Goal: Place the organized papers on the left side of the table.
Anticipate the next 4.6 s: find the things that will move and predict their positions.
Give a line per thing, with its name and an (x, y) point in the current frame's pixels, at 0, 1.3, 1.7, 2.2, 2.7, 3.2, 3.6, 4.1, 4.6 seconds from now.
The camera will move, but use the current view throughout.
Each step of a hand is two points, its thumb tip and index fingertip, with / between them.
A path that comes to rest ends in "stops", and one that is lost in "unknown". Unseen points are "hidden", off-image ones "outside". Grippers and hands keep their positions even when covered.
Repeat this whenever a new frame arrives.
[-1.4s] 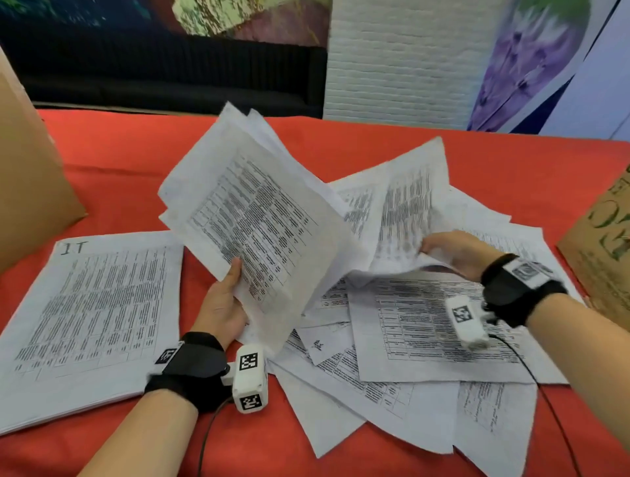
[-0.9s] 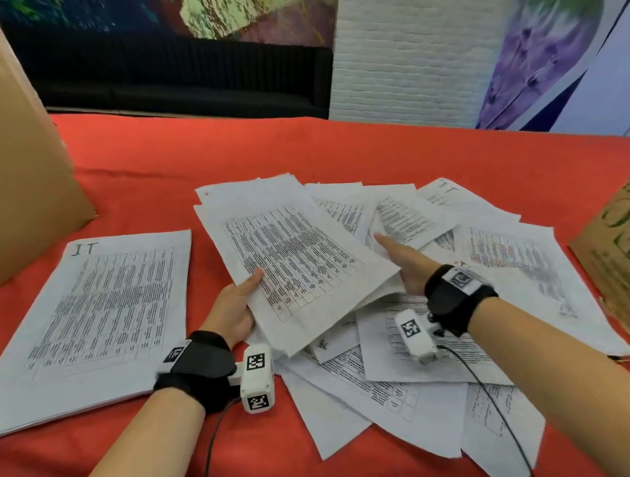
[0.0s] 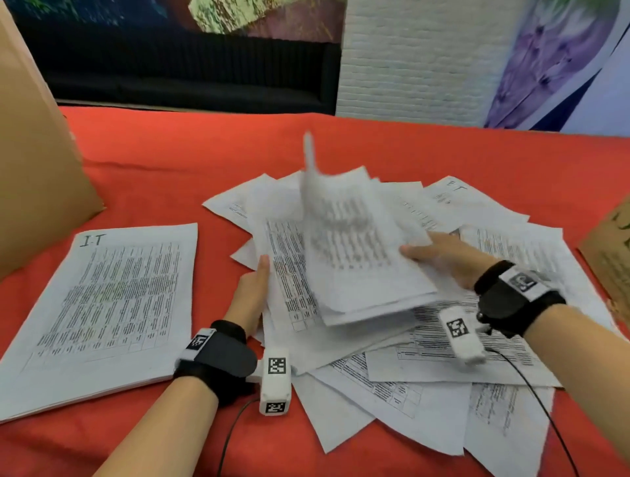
bundle of printed papers: (305, 280) (284, 230) (297, 263) (280, 242) (313, 275) (311, 293) (307, 294) (319, 287) (289, 236)
printed sheet: hidden (452, 294) (431, 302) (424, 294) (449, 172) (322, 263) (345, 244) (321, 282) (286, 232)
left hand: (267, 254)/(284, 271) (275, 265)/(284, 256) (271, 283)/(272, 261) (262, 271)/(265, 253) (276, 282)/(282, 260) (274, 264)/(284, 259) (264, 275)/(270, 260) (277, 277)/(277, 261) (249, 258)/(263, 251)
right hand: (400, 249)/(395, 250) (502, 279)/(508, 278) (465, 303)/(456, 262) (472, 279)/(475, 276) (458, 234)/(468, 231) (377, 274)/(381, 277) (403, 244)/(404, 250) (373, 257)/(379, 259) (427, 259)/(434, 259)

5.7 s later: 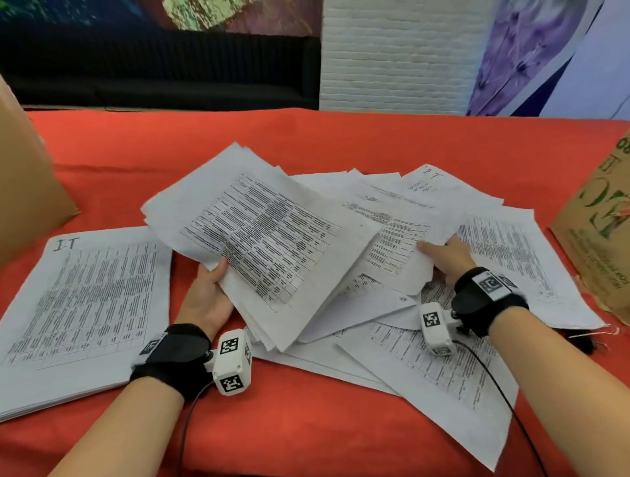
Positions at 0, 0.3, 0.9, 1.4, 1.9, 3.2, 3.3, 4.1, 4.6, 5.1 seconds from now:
bundle of printed papers: (266, 241) (272, 239) (290, 274) (283, 265) (292, 268) (280, 133) (280, 161) (281, 96) (285, 116) (291, 112)
printed sheet: (266, 238) (272, 236) (290, 274) hidden hidden hidden hidden hidden hidden hidden
left hand: (228, 260)/(228, 240) (231, 259)/(230, 240) (245, 271)/(234, 242) (250, 269)/(248, 248) (245, 274)/(248, 255) (204, 133)/(189, 100) (198, 143)/(189, 112) (192, 80)/(185, 53) (205, 137)/(213, 125) (209, 144)/(216, 141)
right hand: (415, 246)/(419, 241) (436, 238)/(429, 236) (441, 231)/(428, 227) (320, 299)/(309, 297) (434, 229)/(431, 232) (340, 127)/(346, 110) (329, 129)/(335, 112) (335, 52)/(342, 48) (329, 103)/(336, 105) (327, 121)/(334, 121)

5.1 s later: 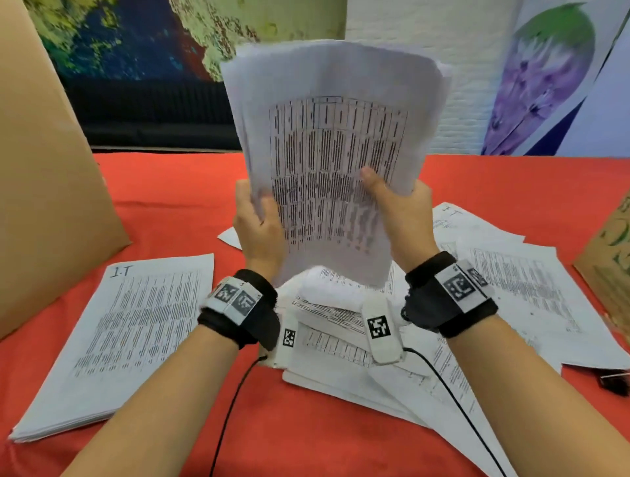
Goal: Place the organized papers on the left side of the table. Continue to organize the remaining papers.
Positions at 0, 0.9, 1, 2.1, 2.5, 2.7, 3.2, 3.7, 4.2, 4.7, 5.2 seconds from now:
paper stack marked IT: (128, 329) (128, 329) (128, 329) (128, 329) (128, 329) (128, 329) (141, 329) (131, 251) (214, 319) (118, 190) (136, 237)
bundle of printed papers: (333, 165) (316, 224) (314, 223) (316, 222) (319, 203) (301, 226) (295, 280) (271, 299) hidden hidden hidden
left hand: (262, 190)/(269, 188) (270, 227)/(278, 218) (261, 227)/(271, 215) (265, 192)/(267, 189) (245, 166)/(257, 162) (243, 225)/(252, 230) (101, 325)/(79, 334) (95, 261)/(106, 250) (175, 313)/(178, 312) (63, 200)/(40, 186) (73, 218)/(80, 225)
right hand: (362, 173)/(368, 172) (371, 153)/(375, 108) (386, 154)/(415, 121) (403, 158)/(372, 158) (354, 195)/(355, 180) (328, 252)/(330, 248) (328, 267)/(335, 269) (299, 291)/(300, 289) (255, 304)/(264, 299) (220, 212)/(220, 187) (210, 220)/(212, 212)

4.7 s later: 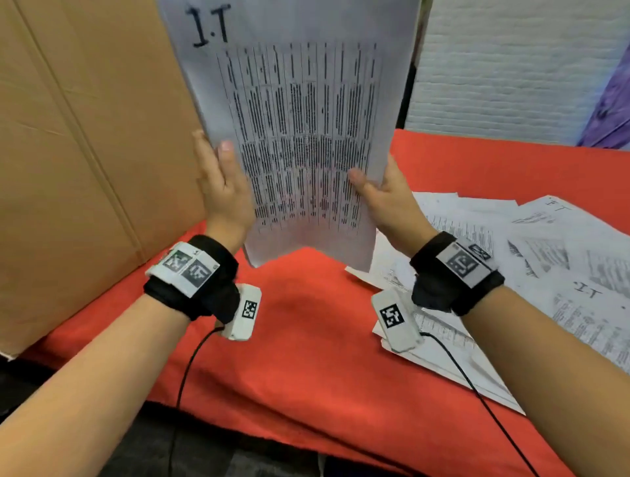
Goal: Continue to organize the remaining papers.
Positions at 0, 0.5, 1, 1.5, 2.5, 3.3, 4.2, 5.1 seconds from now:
paper stack marked IT: (300, 138) (311, 184) (282, 268) (290, 279) stops
bundle of printed papers: (458, 231) (458, 231) (458, 231) (466, 247) (504, 271) (502, 271) (505, 266) (515, 253)
left hand: (221, 149)/(198, 136) (229, 166)/(233, 174) (228, 240)/(237, 251) (332, 250)/(325, 249) (407, 292)/(407, 282) (400, 288)/(412, 285) (425, 274)/(397, 258) (405, 244)/(398, 231)
right hand: (350, 175)/(352, 150) (342, 182)/(343, 174) (330, 261)/(333, 262) (414, 294)/(419, 273) (538, 323)/(542, 333) (538, 293)/(530, 284) (505, 293)/(493, 284) (585, 261)/(526, 263)

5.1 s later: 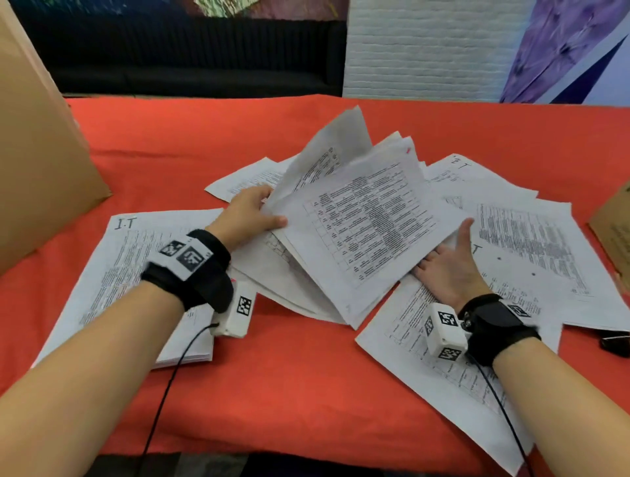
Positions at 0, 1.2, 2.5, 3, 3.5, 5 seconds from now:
bundle of printed papers: (362, 224) (370, 252) (374, 240) (371, 241) (372, 241) (364, 255)
left hand: (287, 223)/(282, 209) (320, 252)/(311, 244) (323, 254)/(309, 234) (296, 228)/(277, 216) (296, 214)/(281, 215) (307, 251)/(309, 258)
right hand: (460, 220)/(417, 227) (384, 253)/(392, 235) (433, 222)/(420, 230) (404, 244)/(406, 240) (399, 247)/(409, 238) (416, 254)/(417, 259)

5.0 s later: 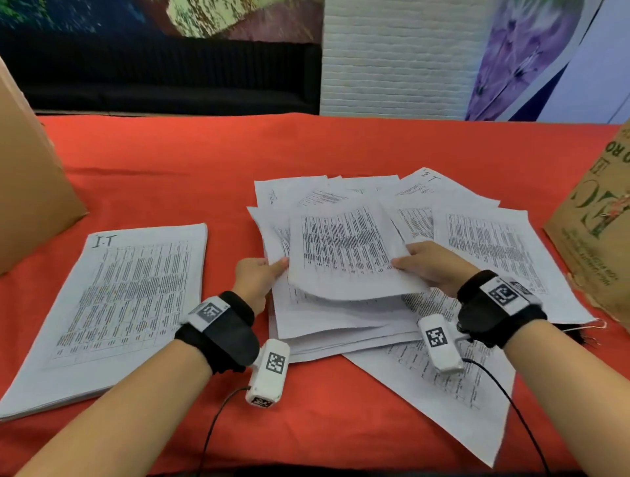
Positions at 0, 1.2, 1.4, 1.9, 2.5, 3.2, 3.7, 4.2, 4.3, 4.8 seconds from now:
bundle of printed papers: (343, 264) (325, 124) (325, 188) (424, 172) (467, 196) (367, 251) (348, 286) (325, 277) (320, 263) (263, 212)
printed sheet marked IT: (443, 349) (443, 349) (443, 349) (443, 349) (440, 345) (293, 162) (310, 258) (322, 261) (318, 248) (259, 204)
left hand: (288, 262)/(290, 269) (266, 177)/(264, 154) (258, 194)/(260, 182) (350, 272)/(341, 264) (397, 334)/(361, 311) (251, 218)/(254, 218) (262, 281)/(258, 271) (273, 289)/(268, 268) (286, 272)/(260, 259) (224, 229)/(223, 222)
right hand: (390, 260)/(392, 266) (375, 190)/(380, 160) (355, 210)/(358, 183) (440, 184)/(445, 179) (485, 210)/(503, 209) (403, 246)/(403, 245) (362, 262)/(362, 266) (349, 264)/(350, 261) (353, 255)/(347, 254) (342, 280)/(367, 246)

